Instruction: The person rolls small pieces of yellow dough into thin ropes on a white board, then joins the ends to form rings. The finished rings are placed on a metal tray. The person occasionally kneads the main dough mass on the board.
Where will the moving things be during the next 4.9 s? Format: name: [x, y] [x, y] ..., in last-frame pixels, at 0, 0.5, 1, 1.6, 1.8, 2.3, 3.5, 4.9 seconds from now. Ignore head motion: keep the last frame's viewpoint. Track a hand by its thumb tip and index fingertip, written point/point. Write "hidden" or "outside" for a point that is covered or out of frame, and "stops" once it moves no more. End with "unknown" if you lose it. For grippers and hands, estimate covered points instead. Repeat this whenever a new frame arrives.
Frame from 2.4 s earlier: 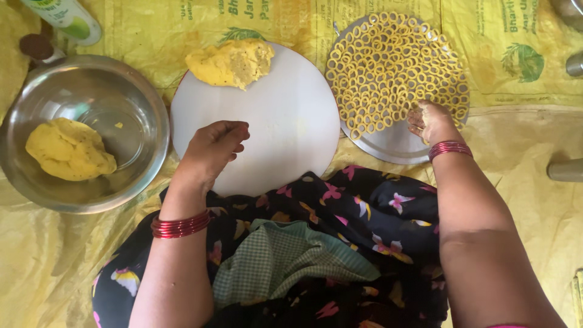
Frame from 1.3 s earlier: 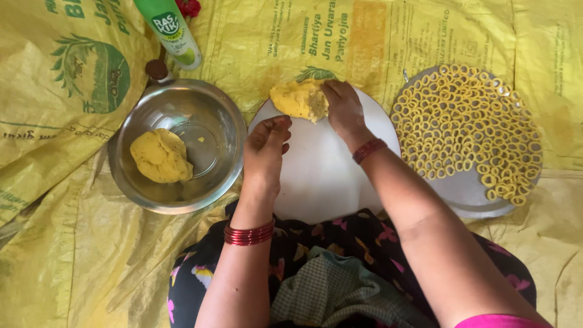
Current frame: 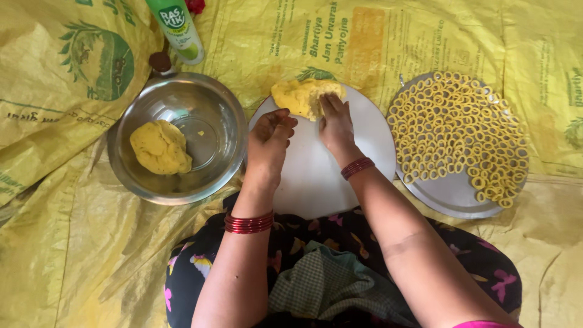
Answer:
small piece of yellow dough: hidden hidden [344, 121] [324, 156] [331, 154] [337, 157] [326, 162] hidden
right hand: [327, 118]/[324, 99] [329, 118]/[329, 110] [356, 112]/[352, 113] [329, 146]/[333, 146] [336, 143]/[338, 145] [347, 124]/[361, 116] [331, 133]/[354, 113] [272, 180]/[280, 161]

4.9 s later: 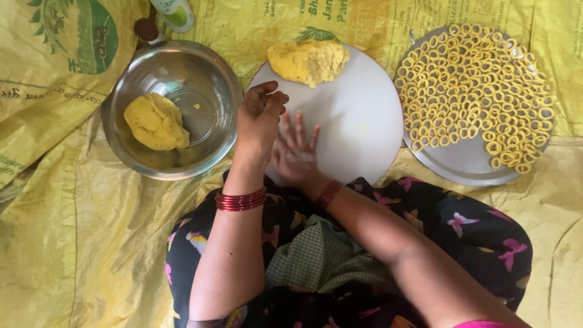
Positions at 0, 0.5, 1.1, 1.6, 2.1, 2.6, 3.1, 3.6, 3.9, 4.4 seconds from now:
small piece of yellow dough: hidden hidden [330, 136] [330, 137] [330, 138] [333, 136] [336, 134] [339, 132] [326, 127] [325, 125]
left hand: [278, 94]/[276, 85] [288, 97]/[286, 86] [274, 86]/[278, 91] [251, 82]/[262, 90] [249, 79]/[263, 94] [250, 80]/[262, 95] [252, 80]/[265, 93] [253, 78]/[266, 92] [252, 82]/[266, 94] [251, 82]/[265, 99]
right hand: [271, 154]/[279, 133] [305, 119]/[318, 93] [328, 105]/[348, 82] [286, 137]/[295, 108] [326, 111]/[345, 90] [306, 118]/[319, 91] [275, 150]/[281, 121] [342, 104]/[360, 81] [321, 127]/[332, 98] [328, 119]/[340, 95]

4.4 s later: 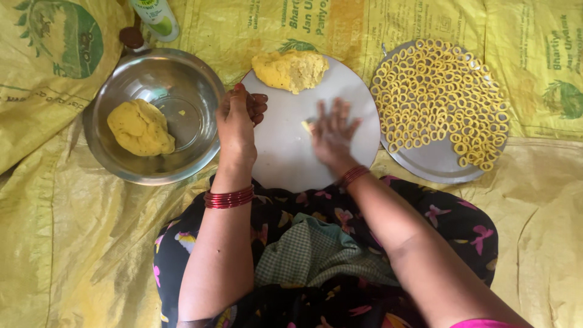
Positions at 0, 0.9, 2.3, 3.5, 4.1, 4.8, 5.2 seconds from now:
oblong lump of yellow dough: [290, 70] [290, 70] [290, 70] [290, 70] [298, 71] [326, 123] [325, 118]
small piece of yellow dough: [309, 129] [331, 119] [295, 113] [310, 54] hidden hidden hidden
left hand: [237, 85]/[251, 101] [239, 83]/[252, 98] [246, 134]/[262, 139] [241, 114]/[257, 119] [252, 110]/[265, 116] [247, 116]/[260, 119] [321, 163]/[307, 131]
right hand: [312, 123]/[322, 101] [326, 118]/[331, 109] [292, 114]/[297, 98] [319, 49]/[313, 32] [270, 69]/[283, 48] [340, 148]/[336, 135] [309, 109]/[339, 88]

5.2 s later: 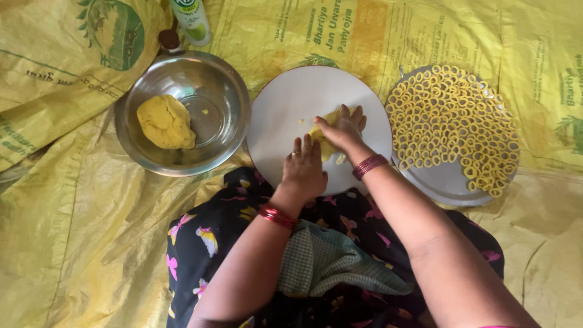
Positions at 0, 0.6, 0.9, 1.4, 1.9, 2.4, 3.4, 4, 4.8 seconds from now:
oblong lump of yellow dough: [332, 130] [320, 136] [323, 136] [325, 133] [329, 141] [330, 135] [328, 140] [321, 117] [322, 140]
left hand: [323, 171]/[314, 140] [327, 191]/[322, 156] [327, 191]/[325, 155] [327, 193]/[328, 157] [329, 201]/[327, 178] [296, 158]/[276, 158] [298, 152]/[278, 152] [299, 150]/[279, 151] [297, 155]/[278, 153]
right hand: [317, 121]/[347, 105] [307, 124]/[320, 111] [315, 103]/[322, 106] [326, 90]/[326, 87] [326, 174]/[322, 137] [347, 77]/[341, 91] [300, 171]/[312, 127] [309, 109]/[316, 101] [308, 149]/[312, 115]

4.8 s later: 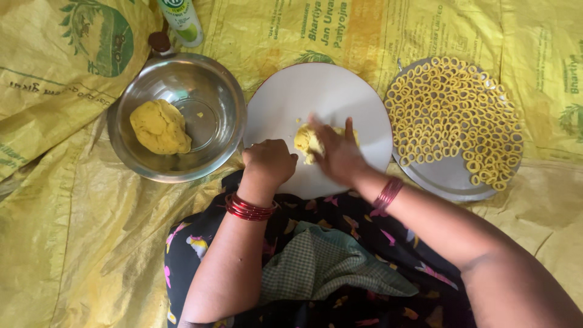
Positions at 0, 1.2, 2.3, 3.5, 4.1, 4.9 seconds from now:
oblong lump of yellow dough: [321, 142] [321, 134] [314, 128] [310, 109] [318, 138] [330, 121]
left hand: [296, 158]/[277, 156] [287, 150]/[267, 151] stops
right hand: [307, 152]/[310, 116] [305, 129]/[314, 113] [300, 83]/[306, 66] [282, 82]/[301, 49] [288, 152]/[291, 115] [333, 105]/[330, 91]

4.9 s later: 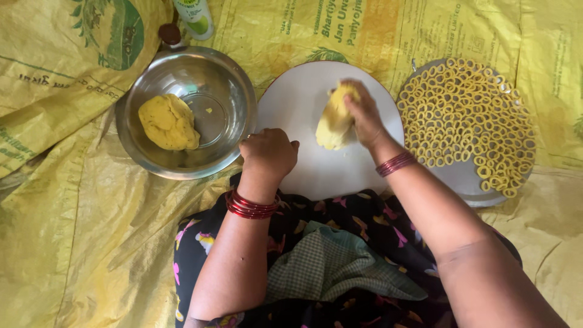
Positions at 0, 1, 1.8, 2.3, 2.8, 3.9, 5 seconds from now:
oblong lump of yellow dough: [337, 116] [332, 136] [330, 99] [332, 135] [332, 144] [340, 118] [327, 137]
right hand: [342, 99]/[339, 85] [316, 172]/[310, 142] [313, 93]/[323, 83] [326, 182]/[321, 150] [305, 154]/[298, 122] [326, 77]/[346, 51] [314, 152]/[322, 123]

